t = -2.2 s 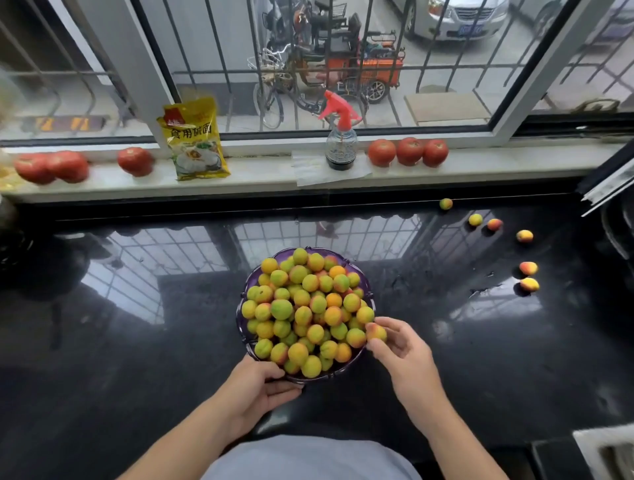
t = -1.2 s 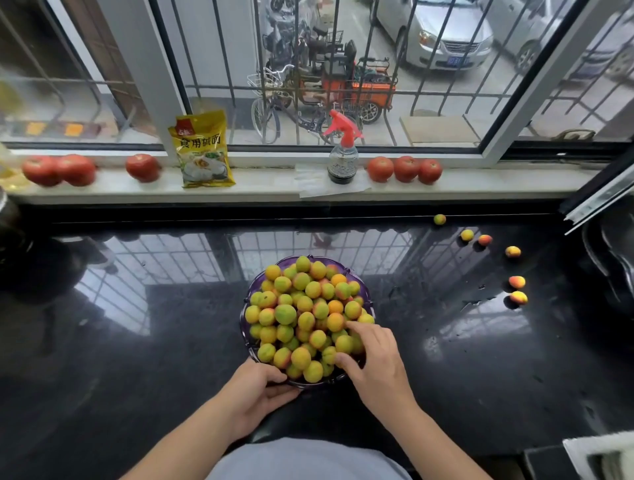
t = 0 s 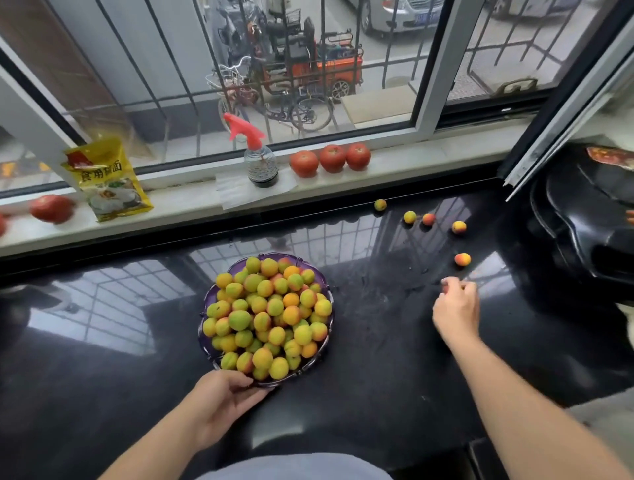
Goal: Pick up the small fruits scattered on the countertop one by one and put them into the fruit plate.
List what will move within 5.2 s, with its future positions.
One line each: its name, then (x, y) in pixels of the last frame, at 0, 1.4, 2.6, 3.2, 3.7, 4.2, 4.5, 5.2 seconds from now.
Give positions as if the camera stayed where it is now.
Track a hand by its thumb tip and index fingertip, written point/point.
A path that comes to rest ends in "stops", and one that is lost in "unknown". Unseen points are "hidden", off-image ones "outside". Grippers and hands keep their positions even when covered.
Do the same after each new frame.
purple fruit plate: (266, 319) (266, 319) (266, 319) (266, 319) (266, 319) (266, 319) (266, 319) (304, 319)
red-blushed yellow apricot: (455, 289) (257, 363) hidden hidden hidden hidden hidden hidden
red and yellow apricot: (462, 259) (462, 259) (462, 259) (463, 258) (471, 246) (466, 250) (410, 290) (313, 295)
left hand: (250, 389)/(262, 370) (252, 382)/(253, 376) (281, 333)/(292, 337) (421, 305)/(412, 310) (418, 336)/(400, 314) (416, 336)/(401, 316) (363, 294)/(364, 298) (234, 316)/(274, 319)
right hand: (447, 302)/(442, 288) (283, 367)/(281, 340) (341, 304)/(338, 288) (451, 261)/(462, 253) (467, 237)/(466, 239) (461, 248)/(463, 237) (399, 281)/(396, 284) (303, 301)/(306, 283)

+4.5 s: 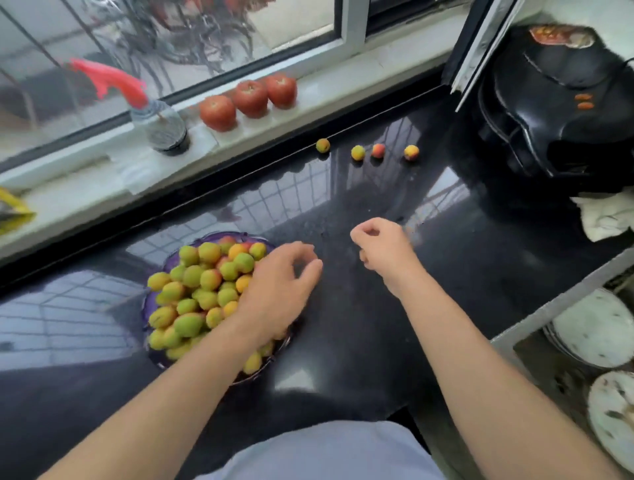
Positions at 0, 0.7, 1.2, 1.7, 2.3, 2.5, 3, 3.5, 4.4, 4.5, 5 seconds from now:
purple fruit plate: (218, 307) (256, 302) (275, 286) stops
red and yellow apricot: (369, 238) (256, 278) (243, 285) (241, 276) stops
golden apricot with red patch: (411, 152) (411, 152) (411, 152) (411, 152) (383, 207) (353, 250) (274, 235) hidden hidden hidden hidden
reddish apricot: (378, 150) (378, 150) (378, 150) (378, 150) (378, 150) (378, 150) (378, 150) (378, 150) (375, 229) (358, 256) (265, 270)
left hand: (317, 260)/(318, 265) (175, 325)/(225, 311) (196, 310)/(237, 300) (192, 297)/(223, 288) (199, 298)/(230, 294) (198, 301)/(227, 300) (194, 304)/(222, 307) (193, 303)/(208, 288) (197, 304)/(212, 287) stops
right hand: (355, 231)/(352, 236) (248, 288)/(247, 266) (229, 291)/(241, 277) (374, 188)/(374, 179) (379, 208)/(374, 201) (348, 253)/(342, 240) (269, 244)/(264, 239) (342, 196)/(337, 191) (366, 231)/(370, 219) (346, 263)/(352, 246) (262, 285)/(243, 264)

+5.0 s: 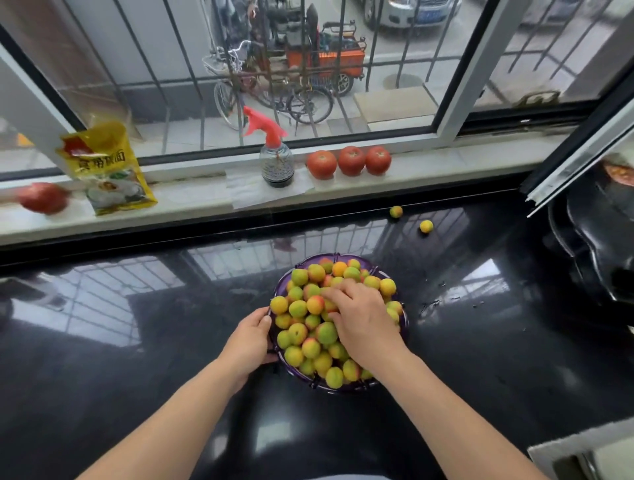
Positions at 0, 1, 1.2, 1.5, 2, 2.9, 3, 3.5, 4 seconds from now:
yellow-green apricot: (426, 227) (422, 225) (416, 246) (418, 299) (393, 333) (384, 294) (384, 294) hidden hidden
left hand: (267, 315)/(284, 309) (265, 317)/(281, 291) (266, 316)/(280, 290) (267, 314)/(281, 292) (266, 312)/(282, 294) (265, 313)/(283, 296) stops
right hand: (332, 318)/(322, 295) (419, 240)/(421, 228) (414, 248)/(414, 241) (408, 303)/(412, 290) (400, 342)/(389, 318) (383, 291)/(380, 283) (382, 293)/(381, 284) (398, 223)/(403, 212) (404, 221)/(406, 212)

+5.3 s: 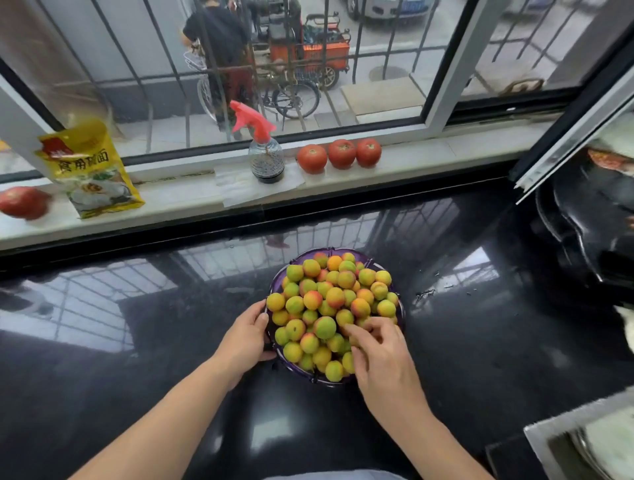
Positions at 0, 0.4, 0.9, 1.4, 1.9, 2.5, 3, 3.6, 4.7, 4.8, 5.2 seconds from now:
left hand: (263, 311)/(278, 299) (258, 308)/(273, 295) (344, 295)/(337, 277) (323, 264)/(326, 242) (340, 313)/(347, 282) (316, 336)/(316, 297) (322, 349)/(329, 322) (314, 377)/(336, 352) (333, 347)/(331, 302) (334, 333)/(327, 289) (333, 314)/(320, 274)
right hand: (356, 350)/(349, 326) (348, 351)/(349, 326) (355, 310)/(357, 291) (367, 254)/(363, 250) (360, 288)/(357, 262) (351, 313)/(357, 281) (370, 333)/(371, 310) (395, 330)/(385, 314) (351, 338)/(360, 297) (346, 331)/(354, 291) (340, 285)/(342, 253)

